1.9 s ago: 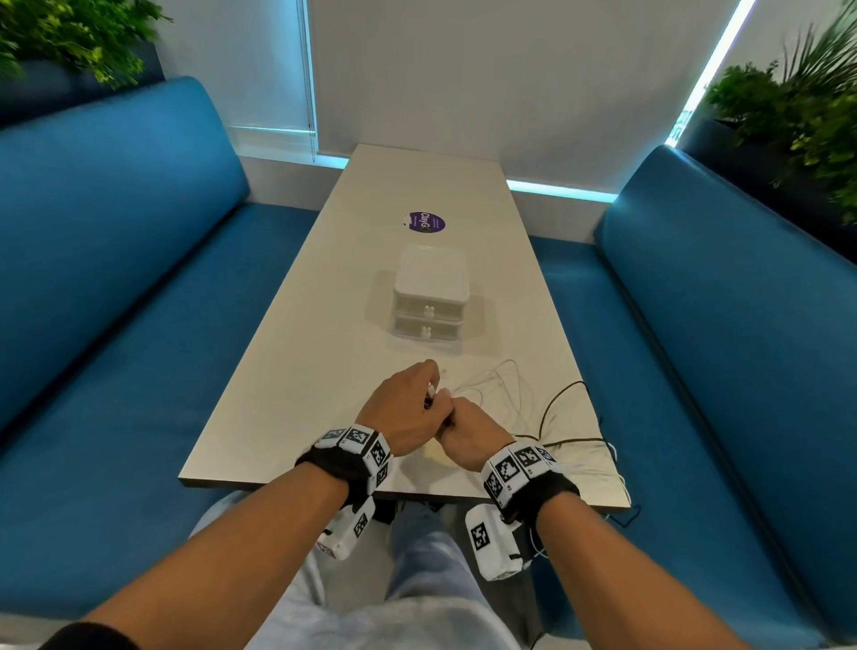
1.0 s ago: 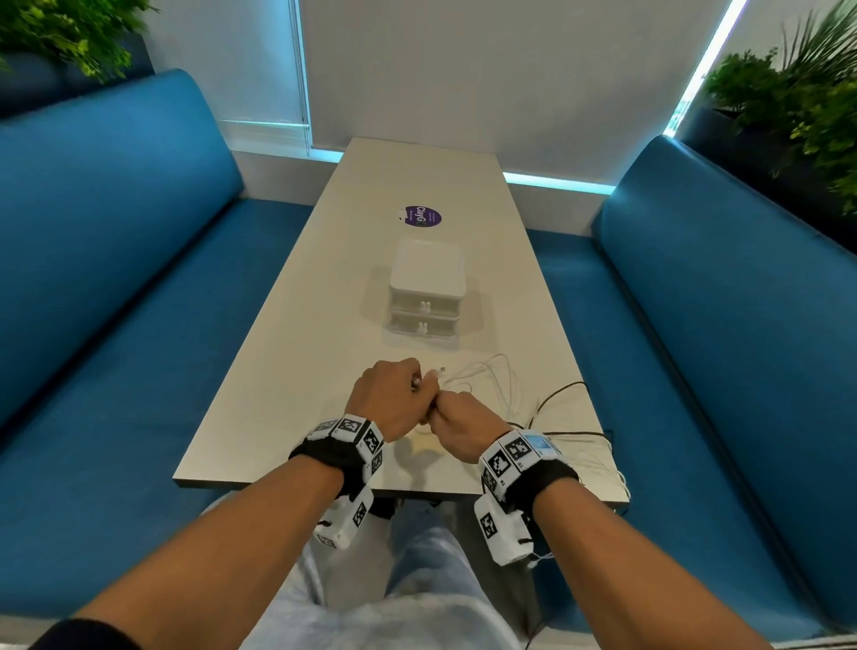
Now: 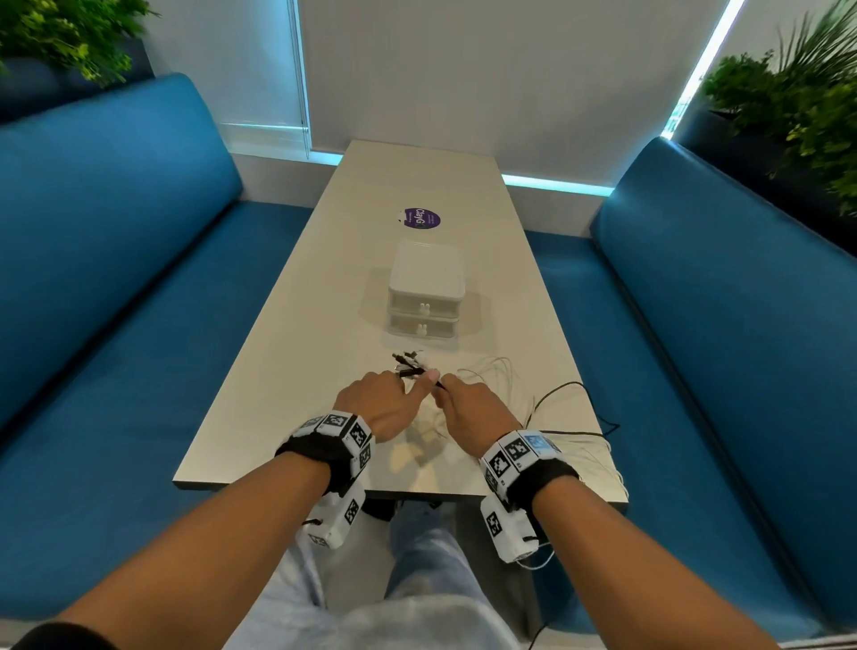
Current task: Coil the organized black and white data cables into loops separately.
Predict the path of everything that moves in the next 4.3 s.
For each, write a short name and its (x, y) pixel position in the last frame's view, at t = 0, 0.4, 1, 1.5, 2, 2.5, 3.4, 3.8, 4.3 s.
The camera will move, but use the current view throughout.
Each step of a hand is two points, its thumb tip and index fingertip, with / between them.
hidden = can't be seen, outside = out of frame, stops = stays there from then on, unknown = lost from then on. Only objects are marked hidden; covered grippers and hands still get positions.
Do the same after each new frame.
bundle of black and white data cables: (512, 398) (515, 404) (438, 380) (433, 399) (421, 413) (402, 419) (380, 417) (403, 420) (368, 419)
left hand: (435, 371)/(400, 414) (433, 356)/(425, 378) (369, 311)/(382, 324) (358, 312)/(359, 324) (327, 318)/(324, 329) (327, 327)/(322, 340) (327, 329)/(324, 341) (319, 334)/(315, 343) (326, 335)/(318, 346)
right hand: (433, 388)/(439, 398) (426, 388)/(428, 392) (421, 403)/(437, 389) (444, 411)/(453, 393) (449, 447)/(471, 364) (423, 477)/(417, 432) (371, 419)/(376, 421) (411, 410)/(416, 405) (365, 423)/(365, 426)

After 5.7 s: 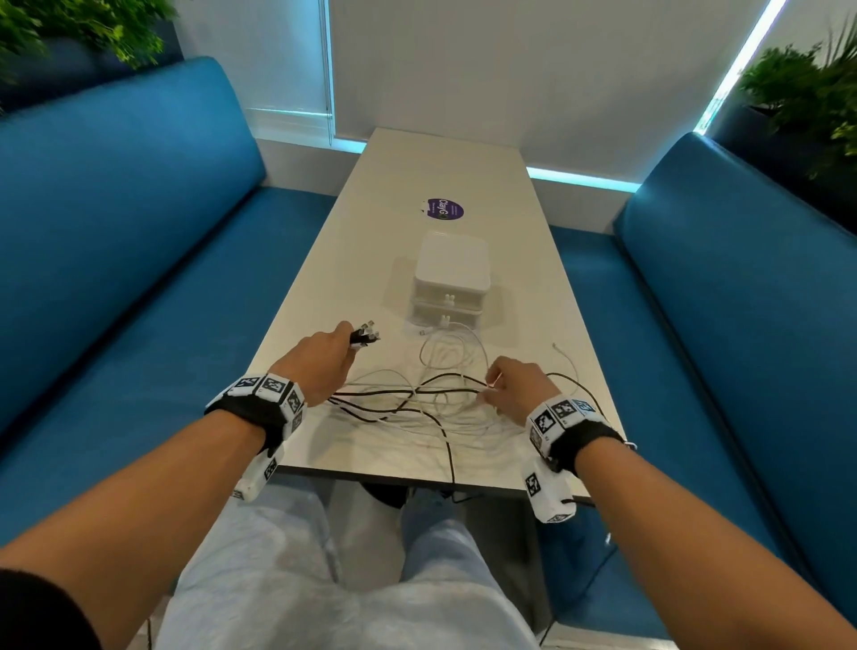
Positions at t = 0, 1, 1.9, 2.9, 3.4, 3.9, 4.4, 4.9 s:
bundle of black and white data cables: (428, 399) (435, 406) (439, 406) (433, 415) (437, 415) (440, 414) (434, 418) (451, 412)
left hand: (353, 344)/(341, 346) (338, 352)/(334, 352) (335, 348)/(336, 345) (337, 361)/(340, 356) (339, 356)/(343, 351) (340, 353)/(343, 349) (340, 357)/(343, 353) (326, 353)/(329, 349)
right hand: (480, 393)/(490, 386) (509, 423)/(528, 411) (533, 425)/(561, 412) (501, 444)/(513, 399) (555, 428)/(541, 437) (528, 440)/(534, 373) (483, 461)/(496, 447) (643, 405)/(639, 411)

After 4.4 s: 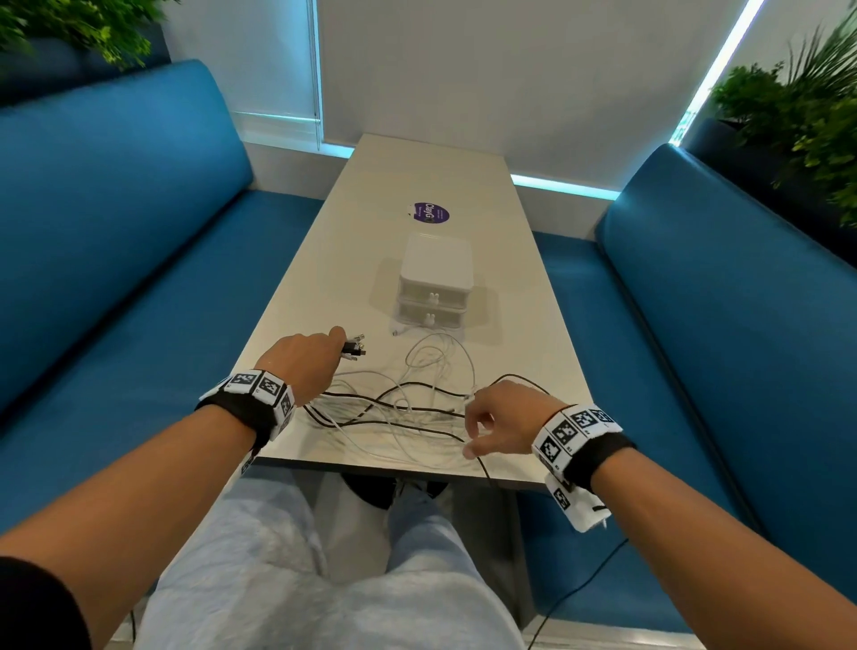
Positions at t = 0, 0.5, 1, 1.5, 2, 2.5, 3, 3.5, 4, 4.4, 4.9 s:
bundle of black and white data cables: (418, 410) (435, 405) (410, 402) (412, 382) (440, 380) (447, 378) (443, 387) (412, 400) (415, 357) (458, 360) (469, 363)
left hand: (326, 352)/(329, 348) (313, 348)/(316, 344) (347, 319)/(337, 320) (331, 283)/(321, 286) (344, 295)/(334, 299) (340, 280)/(328, 283) (375, 266)/(368, 272) (404, 278)/(402, 285) (371, 242)/(370, 251) (368, 258)/(359, 265) (357, 277)/(347, 278)
right hand: (464, 451)/(478, 437) (617, 397)/(614, 403) (440, 402)/(438, 402) (442, 416)/(452, 410) (564, 409)/(557, 415) (588, 423)/(592, 426) (532, 399)/(550, 402) (398, 370)/(420, 313) (418, 381)/(427, 382) (558, 395)/(554, 395) (599, 389)/(596, 385)

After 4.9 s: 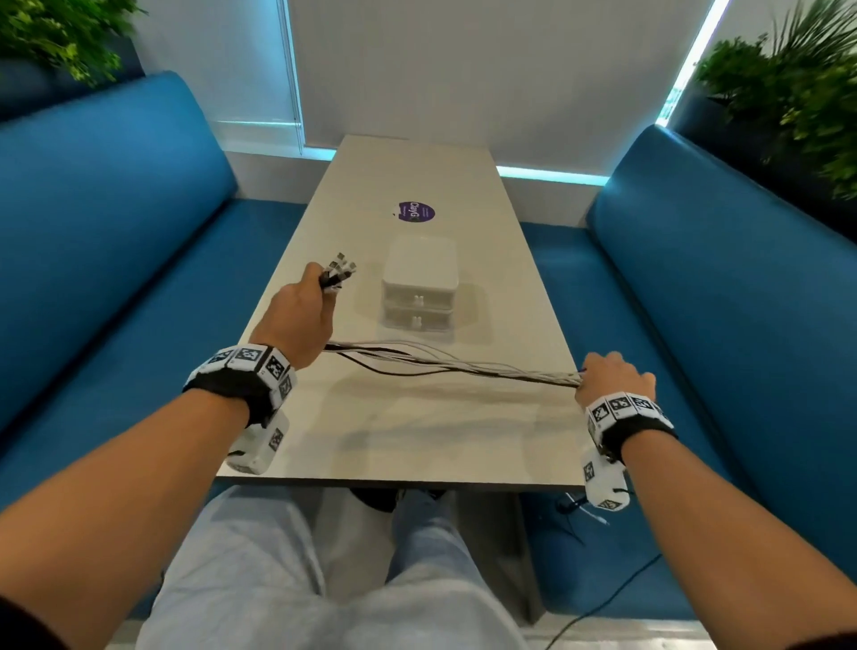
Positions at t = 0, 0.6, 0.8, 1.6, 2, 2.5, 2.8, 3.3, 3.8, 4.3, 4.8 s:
bundle of black and white data cables: (455, 366) (461, 389) (455, 399) (447, 396) (404, 392) (397, 376) (424, 362) (438, 374) (440, 375) (439, 389) (444, 390)
left hand: (332, 287)/(322, 288) (317, 320)/(306, 325) (315, 337)/(305, 340) (320, 321)/(310, 326) (357, 293)/(359, 300) (341, 279)/(344, 292) (260, 235)/(270, 259) (256, 244)/(260, 258) (251, 247)/(257, 255) (266, 253)/(271, 265) (287, 256)/(291, 263)
right hand: (592, 384)/(588, 379) (643, 410)/(640, 375) (620, 399)/(638, 396) (597, 402)/(604, 372) (403, 388)/(412, 339) (390, 382)/(408, 386) (534, 401)/(548, 412) (640, 435)/(639, 421) (629, 424)/(626, 426) (611, 426)/(628, 412) (635, 420)/(628, 398)

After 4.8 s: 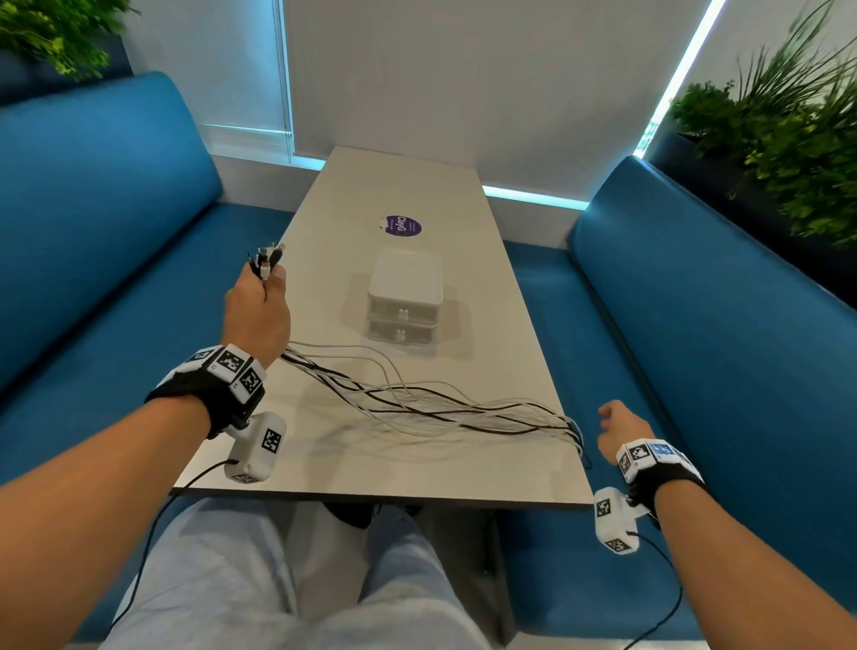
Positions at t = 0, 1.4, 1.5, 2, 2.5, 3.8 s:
bundle of black and white data cables: (426, 405) (377, 394) (381, 391) (392, 384) (398, 375) (373, 352)
left hand: (274, 266)/(278, 272) (315, 328)/(313, 343) (327, 345)/(325, 362) (395, 365)/(393, 384) (367, 392)/(372, 398) (400, 354)/(358, 366)
right hand: (609, 439)/(603, 417) (390, 401)/(406, 415) (394, 394)/(411, 410) (408, 380)/(421, 397) (398, 378)/(416, 392) (375, 403)/(383, 406)

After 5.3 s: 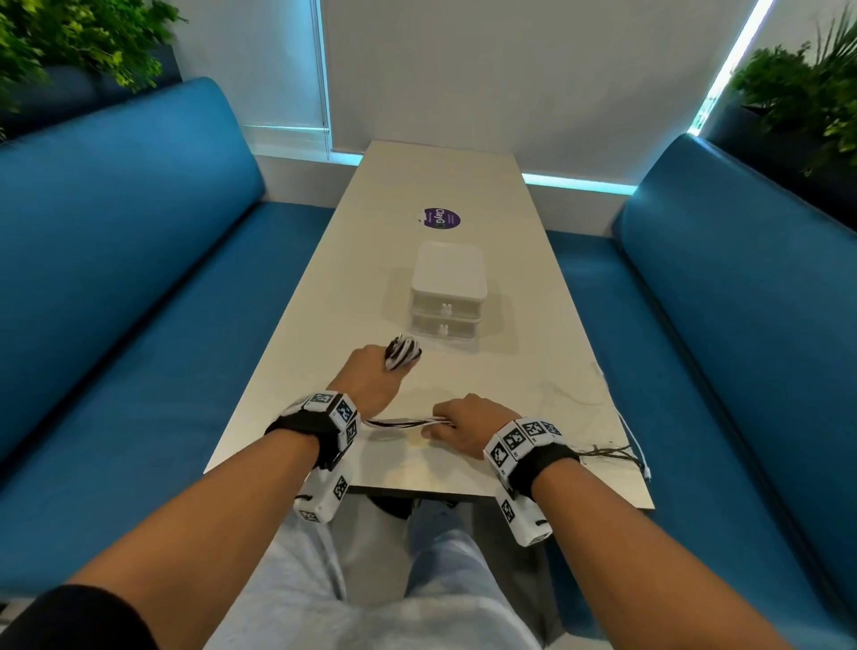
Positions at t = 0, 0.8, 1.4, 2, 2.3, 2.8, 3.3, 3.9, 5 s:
bundle of black and white data cables: (402, 369) (422, 398) (414, 371) (401, 363) (416, 361) (397, 352) (393, 349) (426, 363) (421, 403)
left hand: (416, 354)/(394, 386) (400, 412)/(410, 405) (396, 370)/(387, 367) (429, 369)/(395, 385) (449, 379)/(424, 367) (413, 340)/(414, 348) (418, 328)/(409, 353) (441, 363)/(431, 376) (395, 419)/(397, 408)
right hand: (427, 430)/(448, 434) (435, 402)/(449, 411) (452, 394)/(472, 400) (434, 404)/(445, 406) (423, 416)/(426, 415) (428, 418)/(433, 426) (415, 416)/(431, 421) (416, 446)/(433, 444) (472, 434)/(487, 431)

